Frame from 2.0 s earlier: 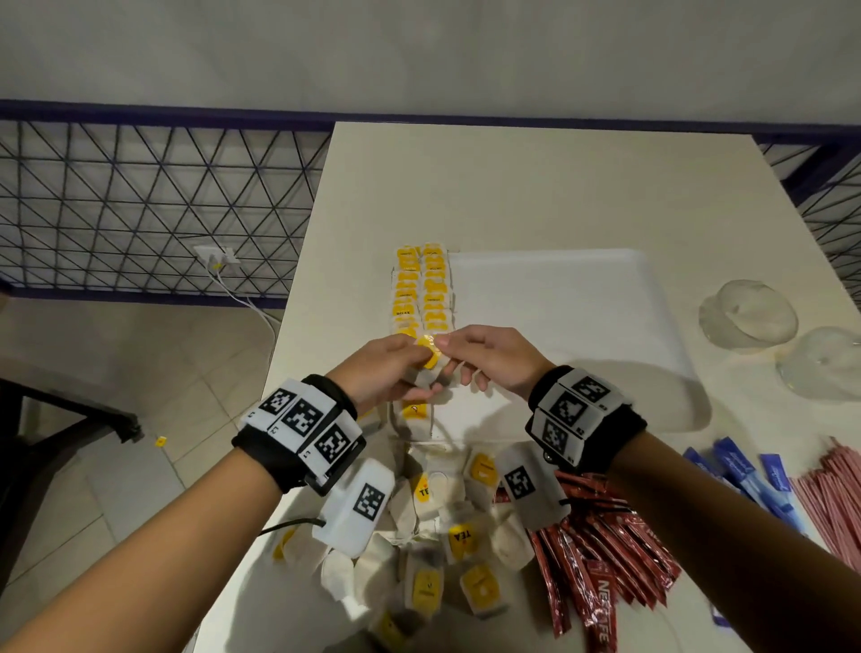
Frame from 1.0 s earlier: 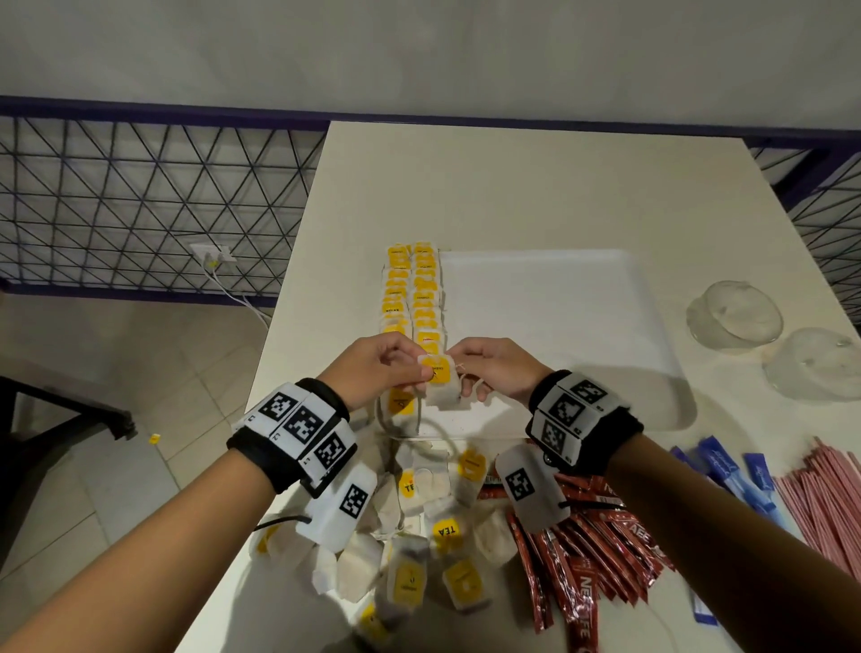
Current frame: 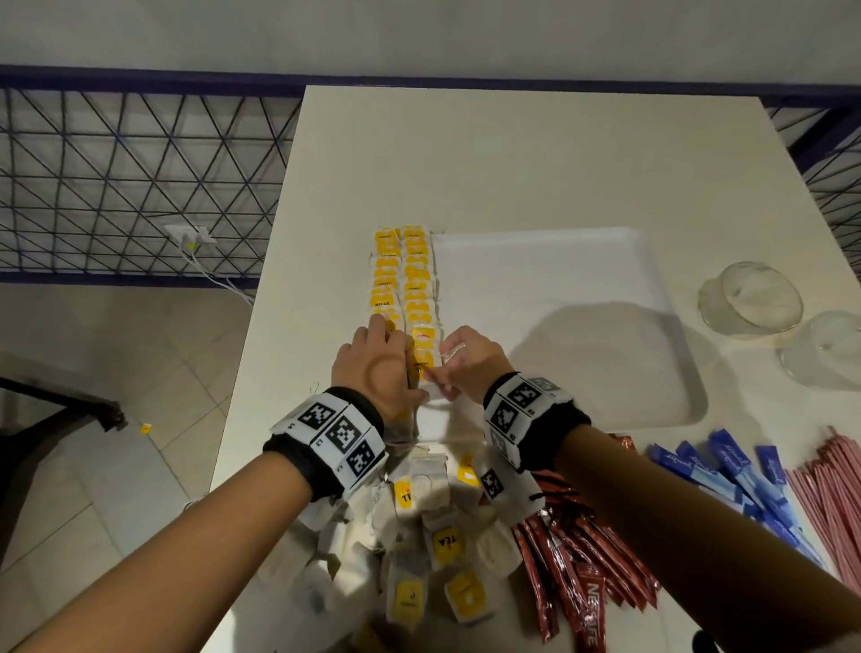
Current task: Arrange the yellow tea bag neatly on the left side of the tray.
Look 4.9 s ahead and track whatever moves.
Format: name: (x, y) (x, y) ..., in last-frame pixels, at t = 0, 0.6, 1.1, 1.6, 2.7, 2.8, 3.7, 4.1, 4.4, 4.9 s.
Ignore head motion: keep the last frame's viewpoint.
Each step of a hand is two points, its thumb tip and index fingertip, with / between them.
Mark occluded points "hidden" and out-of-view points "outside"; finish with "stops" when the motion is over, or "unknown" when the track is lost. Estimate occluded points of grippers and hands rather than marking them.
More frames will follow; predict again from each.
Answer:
tea bag with yellow tag: hidden hidden hidden hidden hidden hidden (420, 410) (421, 389) (442, 401) (431, 381)
bunch of tea bags: (408, 491) (408, 491) (408, 491) (394, 485) (397, 445) (388, 432) (362, 419) (369, 428) (380, 413) (394, 417)
left hand: (431, 390)/(402, 354) (431, 378)/(406, 340) (395, 429)/(374, 414) (401, 525)/(383, 469) (405, 423)/(409, 402) (419, 431)/(408, 385) (394, 415)/(398, 397) (400, 429)/(386, 426) (401, 419)/(388, 413) (417, 424)/(425, 411)
right hand: (423, 373)/(439, 355) (424, 361)/(437, 347) (429, 457)/(427, 449) (459, 575)/(433, 512) (401, 432)/(401, 418) (393, 424)/(392, 407) (417, 409)/(406, 384) (430, 384)/(419, 363) (433, 392)/(417, 359) (418, 354)/(394, 343)

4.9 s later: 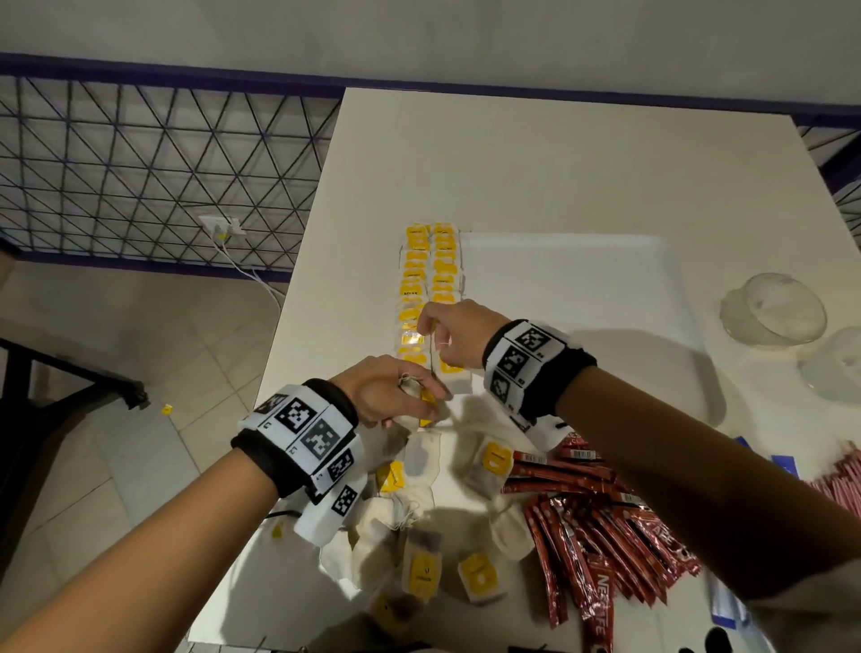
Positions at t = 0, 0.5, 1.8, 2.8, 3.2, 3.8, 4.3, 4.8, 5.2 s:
tea bag with yellow tag: hidden hidden (428, 367) (436, 362) (437, 372) (428, 377) (437, 350) (447, 388) (447, 384)
bunch of tea bags: (417, 401) (429, 402) (395, 392) (398, 407) (400, 400) (379, 392) (395, 377) (409, 399) (400, 387)
left hand: (440, 408)/(448, 396) (449, 412)/(455, 394) (442, 336)/(429, 362) (445, 371)/(436, 379) (436, 352)/(435, 365) (421, 361)/(421, 361) (431, 334)/(428, 339) (445, 370)/(441, 376) (416, 376)/(421, 387)
right hand: (444, 343)/(420, 332) (445, 345)/(427, 341) (424, 373)/(437, 375) (439, 373)/(444, 348) (444, 354)/(443, 352) (439, 348)/(443, 362) (439, 367)/(437, 383) (450, 381)/(456, 382) (443, 371)/(446, 365)

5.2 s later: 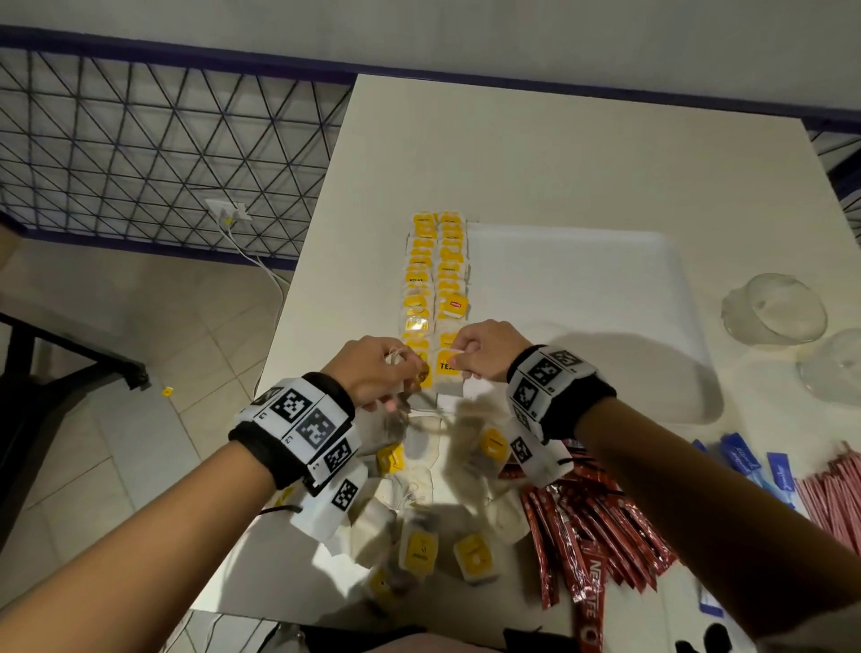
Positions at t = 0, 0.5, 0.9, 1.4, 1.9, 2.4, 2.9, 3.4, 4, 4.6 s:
tea bag with yellow tag: (449, 370) (453, 364) (453, 353) stops
tea bag with yellow tag: hidden hidden hidden (417, 351) (425, 383) (449, 367) (438, 369) (449, 369) (457, 396) (456, 383)
tea bag with yellow tag: hidden hidden hidden hidden (389, 401) (377, 406) (383, 399) (423, 385) hidden hidden
left hand: (419, 361)/(424, 371) (440, 369)/(441, 371) (458, 370)/(461, 363) (437, 377)/(439, 338) (448, 368)/(455, 358) (432, 335)/(434, 376) (434, 348)/(439, 367) (443, 352)/(440, 365) (449, 387)/(436, 410) (454, 390)/(443, 378)
right hand: (446, 358)/(449, 353) (449, 355)/(452, 347) (455, 348)/(455, 341) (446, 340)/(441, 332) (419, 379)/(436, 368) (443, 360)/(461, 351) (425, 373)/(445, 358) (458, 355)/(454, 349) (465, 369)/(459, 377) (466, 355)/(460, 365)

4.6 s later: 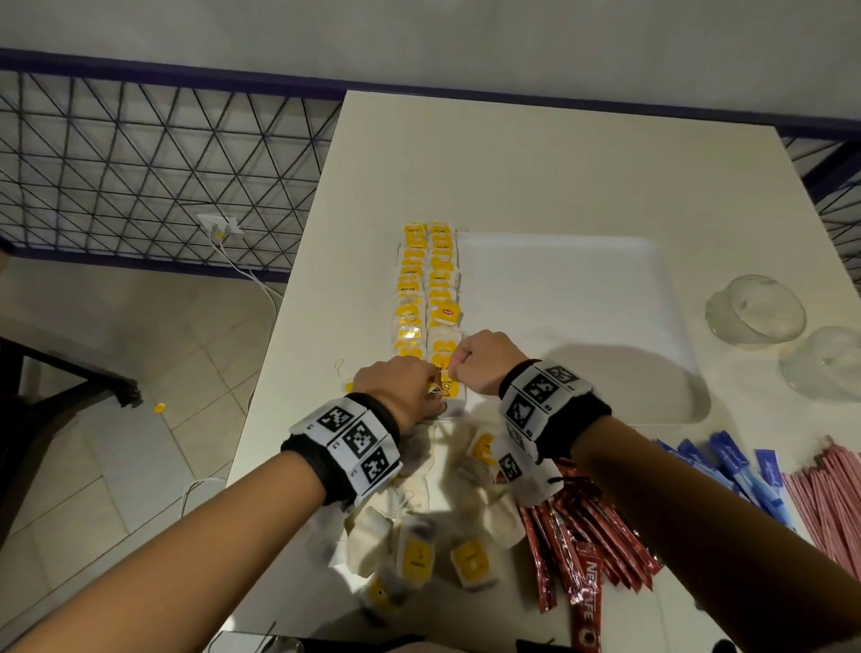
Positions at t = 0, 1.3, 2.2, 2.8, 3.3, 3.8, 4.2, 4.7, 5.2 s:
tea bag with yellow tag: hidden (441, 357) (479, 308) (462, 286) (450, 273) (452, 269) (461, 347) (448, 395) (449, 390)
left hand: (448, 396)/(436, 385) (456, 386)/(463, 346) (477, 300)/(448, 324) (462, 284)/(454, 276) (453, 272)/(428, 274) (455, 265)/(429, 265) (465, 348)/(437, 345) (453, 404)/(433, 393) (460, 410)/(431, 395)
right hand: (458, 362)/(453, 372) (440, 354)/(443, 350) (477, 293)/(478, 287) (474, 241)/(474, 253) (455, 258)/(440, 246) (462, 290)/(449, 301) (457, 341)/(466, 345) (442, 386)/(448, 388) (443, 382)/(448, 385)

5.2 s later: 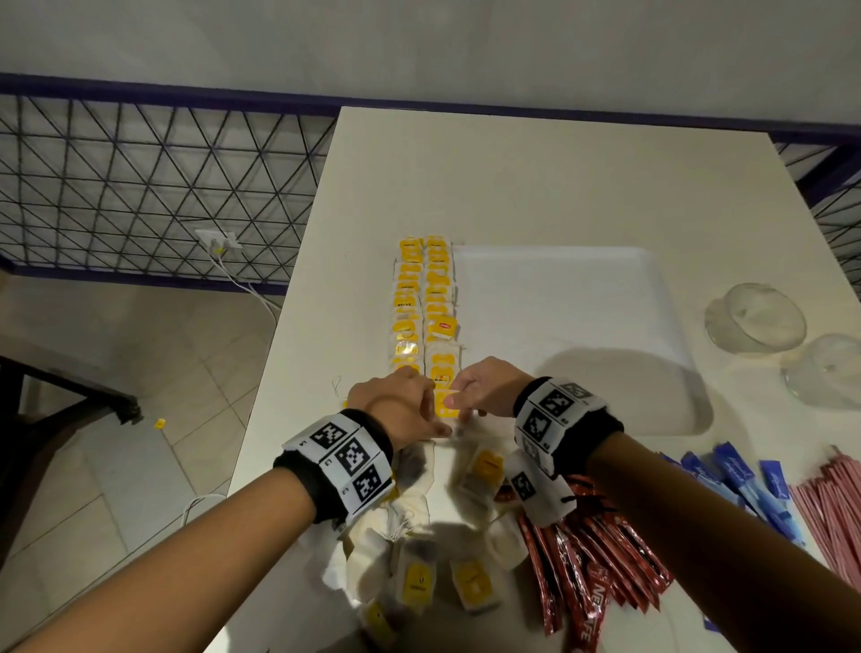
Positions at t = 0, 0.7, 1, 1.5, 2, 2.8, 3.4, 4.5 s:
tea bag with yellow tag: (483, 473) (486, 470) (483, 478) (468, 400) (490, 293) (463, 249) (463, 242) (463, 242)
tea bag with yellow tag: hidden hidden hidden (425, 398) (434, 312) (406, 293) (414, 285) (457, 276)
left hand: (458, 427)/(428, 412) (439, 441)/(407, 442) (396, 438)/(403, 440) (432, 381)/(453, 371) (440, 314)/(447, 284) (417, 291)/(419, 269) (419, 267)/(413, 258) (457, 279)/(449, 288)
right hand: (441, 398)/(447, 400) (484, 461)/(505, 450) (478, 476)/(482, 460) (467, 406)/(481, 393) (490, 290)/(492, 281) (462, 244)/(464, 238) (431, 264)/(434, 270) (457, 267)/(464, 262)

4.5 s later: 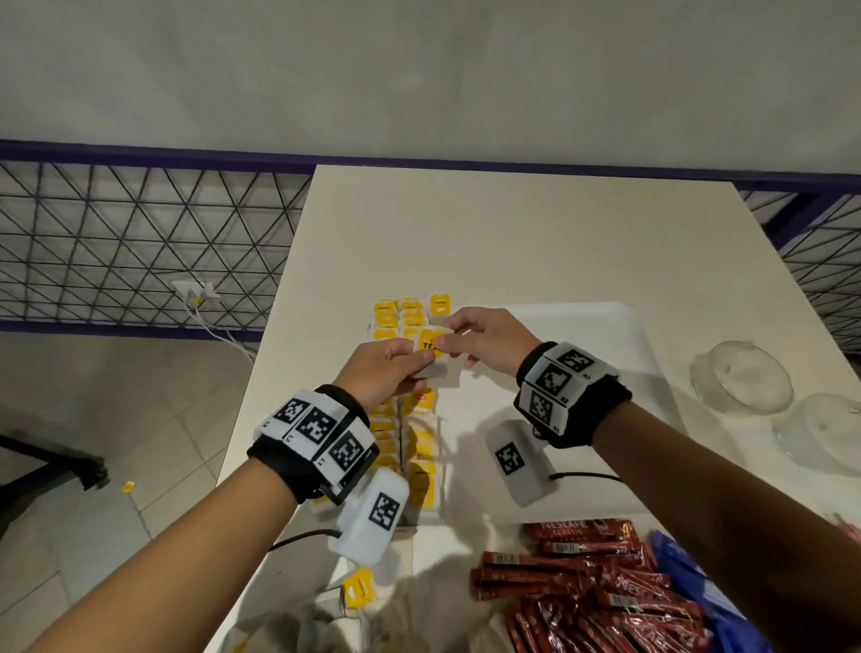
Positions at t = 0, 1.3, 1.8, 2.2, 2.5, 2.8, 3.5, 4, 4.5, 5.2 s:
tea bag with yellow tag: (432, 346) (442, 316) stops
bunch of tea bags: outside outside outside (321, 643) (349, 618) (341, 606) (357, 487) (398, 414) (420, 392) (385, 369)
tea bag with yellow tag: hidden hidden hidden hidden hidden hidden (399, 459) (441, 391) (454, 363) (447, 331)
left hand: (431, 351)/(423, 364) (357, 364)/(369, 358) (286, 633)/(257, 567) outside/(293, 594) outside/(328, 573) (313, 647)/(311, 578) (372, 448)/(384, 458) (433, 386)/(429, 397) (453, 365)/(426, 385) (399, 330)/(403, 347)
right hand: (430, 338)/(438, 334) (444, 305)/(463, 294) outside/(309, 623) outside (379, 652)/(379, 624) (390, 651)/(385, 616) (383, 438)/(390, 438) (431, 364)/(442, 366) (456, 353)/(458, 350) (448, 321)/(458, 323)

